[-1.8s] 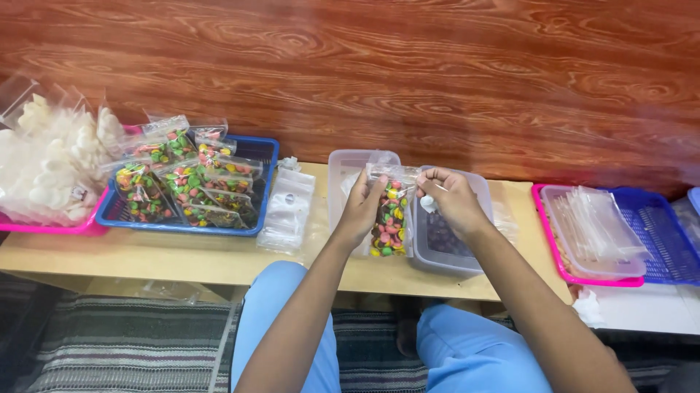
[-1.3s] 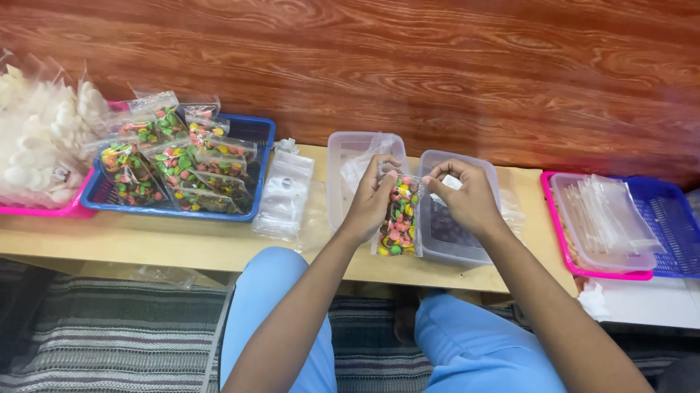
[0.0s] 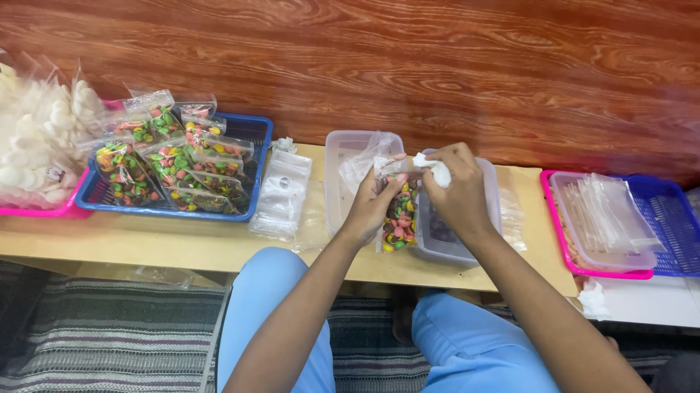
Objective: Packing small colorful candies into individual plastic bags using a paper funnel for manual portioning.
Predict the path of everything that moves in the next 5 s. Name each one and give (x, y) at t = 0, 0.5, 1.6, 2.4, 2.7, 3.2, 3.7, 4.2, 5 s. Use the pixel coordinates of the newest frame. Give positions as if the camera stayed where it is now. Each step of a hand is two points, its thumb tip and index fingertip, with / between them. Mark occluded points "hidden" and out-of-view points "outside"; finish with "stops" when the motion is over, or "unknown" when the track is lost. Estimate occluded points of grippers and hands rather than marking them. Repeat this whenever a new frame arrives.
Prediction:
crumpled white tissue paper: (435, 169) (416, 163) (394, 165) (408, 174) (414, 168) (390, 177) (392, 172) (395, 178) (397, 171)
left hand: (404, 176)/(406, 160) (395, 171)/(405, 161) (415, 194)/(415, 182) (410, 192)/(408, 166) (405, 190)/(402, 173) (413, 209)/(413, 174) (411, 208)/(415, 180) (407, 207)/(409, 177) (411, 225)/(394, 190)
right hand: (426, 170)/(424, 162) (416, 177)/(409, 161) (404, 188)/(392, 173) (413, 188)/(407, 180) (421, 183)/(415, 176) (398, 192)/(385, 181) (405, 188)/(391, 180) (397, 190)/(391, 183) (405, 184)/(400, 179)

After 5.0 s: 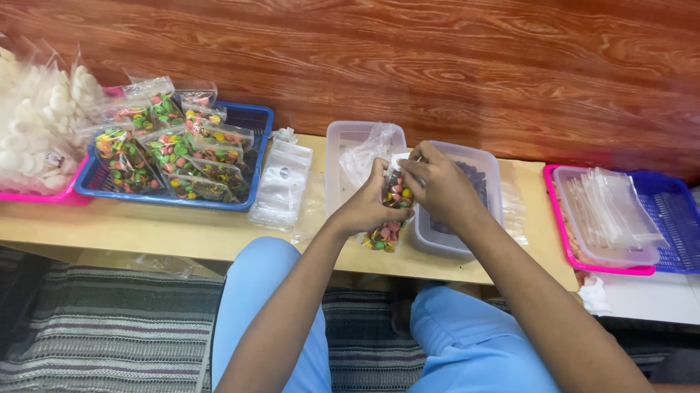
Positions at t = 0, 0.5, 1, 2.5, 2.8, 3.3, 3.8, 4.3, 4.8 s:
clear zip bag of colorful candies: (392, 205) (385, 201) (382, 204) (374, 204) (376, 204) (385, 197) (380, 195) (381, 190) (375, 184)
crumpled white tissue paper: (399, 162) (395, 167) (393, 167) (381, 181) (383, 180) (404, 157) (389, 172) (397, 158) (394, 172)
left hand: (412, 216)/(395, 181) (406, 198)/(407, 161) (406, 203)/(406, 159) (394, 203)/(393, 176) (398, 201)/(392, 174) (394, 191)/(390, 168) (390, 189)/(388, 165) (386, 184)/(381, 164) (378, 176)/(373, 161)
right hand: (407, 175)/(402, 170) (400, 183)/(397, 179) (398, 181)/(395, 175) (391, 196)/(386, 194) (392, 192)/(388, 191) (407, 170)/(404, 166) (395, 186)/(389, 180) (401, 174)/(395, 164) (393, 178)/(392, 169)

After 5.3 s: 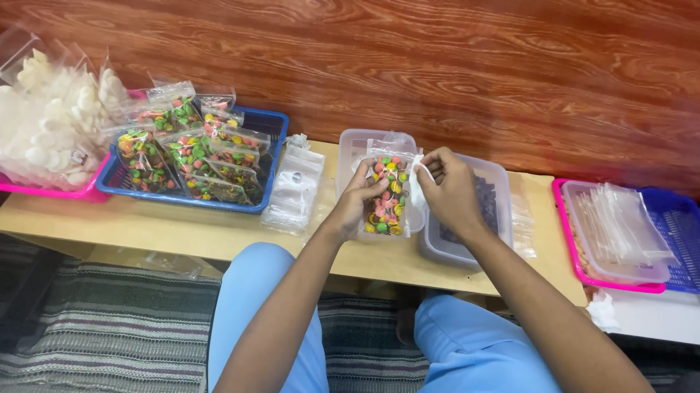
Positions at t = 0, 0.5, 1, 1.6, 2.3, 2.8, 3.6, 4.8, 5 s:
clear zip bag of colorful candies: (387, 191) (384, 190) (385, 190) (382, 188) (377, 186) (382, 188) (377, 186) (358, 180) (359, 181)
crumpled white tissue paper: (417, 179) (414, 188) (415, 180) (408, 194) (419, 191) (414, 196) (416, 182) (382, 199) (383, 218)
left hand: (389, 181)/(385, 165) (384, 177)/(381, 164) (387, 180)/(384, 159) (382, 179)/(380, 156) (384, 178)/(377, 154) (396, 196)/(383, 159) (385, 195)/(377, 164) (364, 161)/(362, 150) (368, 163)/(365, 156)
right hand: (419, 168)/(421, 164) (409, 180)/(408, 175) (414, 173)/(411, 166) (403, 188)/(399, 180) (423, 176)/(410, 174) (400, 176)/(400, 182) (401, 177)/(403, 179) (378, 205)/(370, 204) (384, 224)/(376, 229)

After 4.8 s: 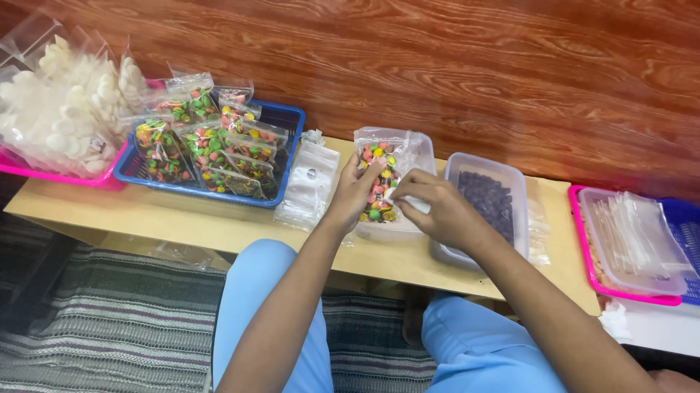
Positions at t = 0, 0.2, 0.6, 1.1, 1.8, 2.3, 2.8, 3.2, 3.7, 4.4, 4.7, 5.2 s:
clear zip bag of colorful candies: (378, 179) (379, 180) (384, 184) (387, 184) (385, 181) (385, 179) (392, 185) (394, 186) (389, 209) (394, 215) (397, 210) (399, 209)
crumpled white tissue paper: (402, 200) (402, 219) (417, 208) (401, 200) (377, 217) (373, 204) (372, 226) (378, 217) (394, 181) (400, 197) (403, 182) (414, 182)
left hand: (386, 161)/(382, 149) (389, 162)/(385, 155) (392, 165)/(389, 157) (397, 169)/(392, 154) (381, 162)/(385, 151) (377, 162)/(376, 151) (385, 164)/(385, 152) (388, 166)/(398, 165) (399, 167)/(409, 166) (382, 156)/(421, 170) (422, 223)/(418, 184) (417, 227)/(420, 188)
right hand: (399, 205)/(391, 204) (403, 225)/(395, 229) (407, 214)/(399, 214) (400, 209)/(393, 207) (384, 224)/(382, 228) (378, 215)/(384, 219) (379, 234)/(382, 239) (386, 224)/(387, 226) (398, 195)/(398, 197) (404, 203)/(406, 206) (409, 190)/(408, 191) (410, 185)/(408, 183)

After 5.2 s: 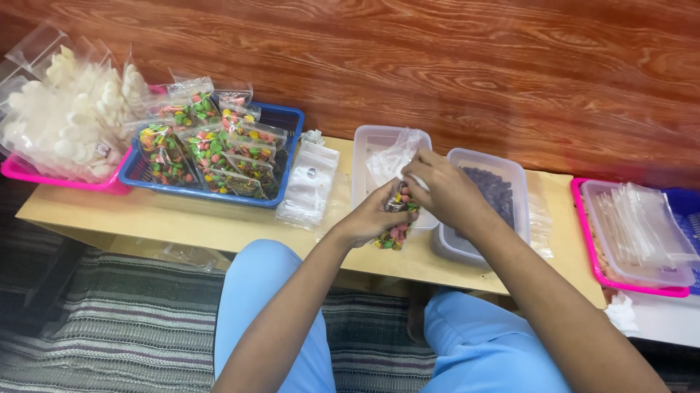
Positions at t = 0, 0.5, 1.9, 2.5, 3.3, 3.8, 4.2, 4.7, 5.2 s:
clear zip bag of colorful candies: (398, 205) (400, 204) (402, 200) (396, 197) (397, 203) (395, 205) (397, 204) (390, 200) (404, 178)
crumpled white tissue paper: (411, 178) (423, 177) (442, 171) (445, 172) (441, 173) (419, 178) (434, 175) (441, 184) (443, 176)
left hand: (416, 223)/(419, 184) (418, 222)/(420, 189) (417, 208)/(416, 170) (406, 200)/(402, 170) (408, 212)/(408, 174) (408, 214)/(409, 182) (409, 212)/(409, 182) (398, 201)/(395, 171) (406, 187)/(371, 141)
right hand: (407, 181)/(406, 179) (412, 178)/(411, 172) (434, 169)/(435, 164) (435, 169)/(435, 164) (433, 170)/(432, 165) (413, 180)/(408, 173) (426, 174)/(424, 169) (436, 162)/(425, 167) (423, 152)/(425, 153)

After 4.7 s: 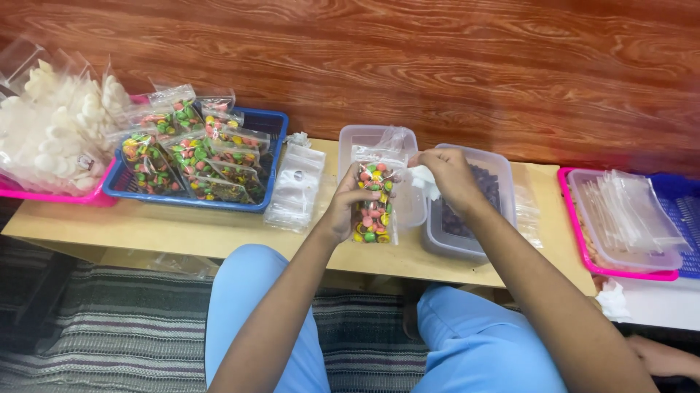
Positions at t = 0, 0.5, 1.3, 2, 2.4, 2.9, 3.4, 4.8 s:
clear zip bag of colorful candies: (374, 198) (386, 176) (367, 187) (368, 193) (368, 203) (368, 206) (369, 209) (374, 203)
crumpled white tissue paper: (424, 180) (425, 172) (403, 150) (402, 160) (385, 170) (385, 170) (383, 175) (394, 157)
left hand: (381, 199)/(378, 169) (388, 184)/(352, 140) (382, 170)/(375, 161) (386, 179)/(379, 166) (391, 193)/(385, 175) (393, 198)/(389, 179) (393, 200)/(391, 183) (397, 190)/(392, 171)
right hand: (417, 158)/(407, 163) (404, 149)/(406, 150) (384, 151)/(383, 141) (388, 155)/(383, 155) (369, 167)/(360, 165) (369, 161)/(360, 161) (370, 166)/(358, 170) (390, 157)/(380, 153)

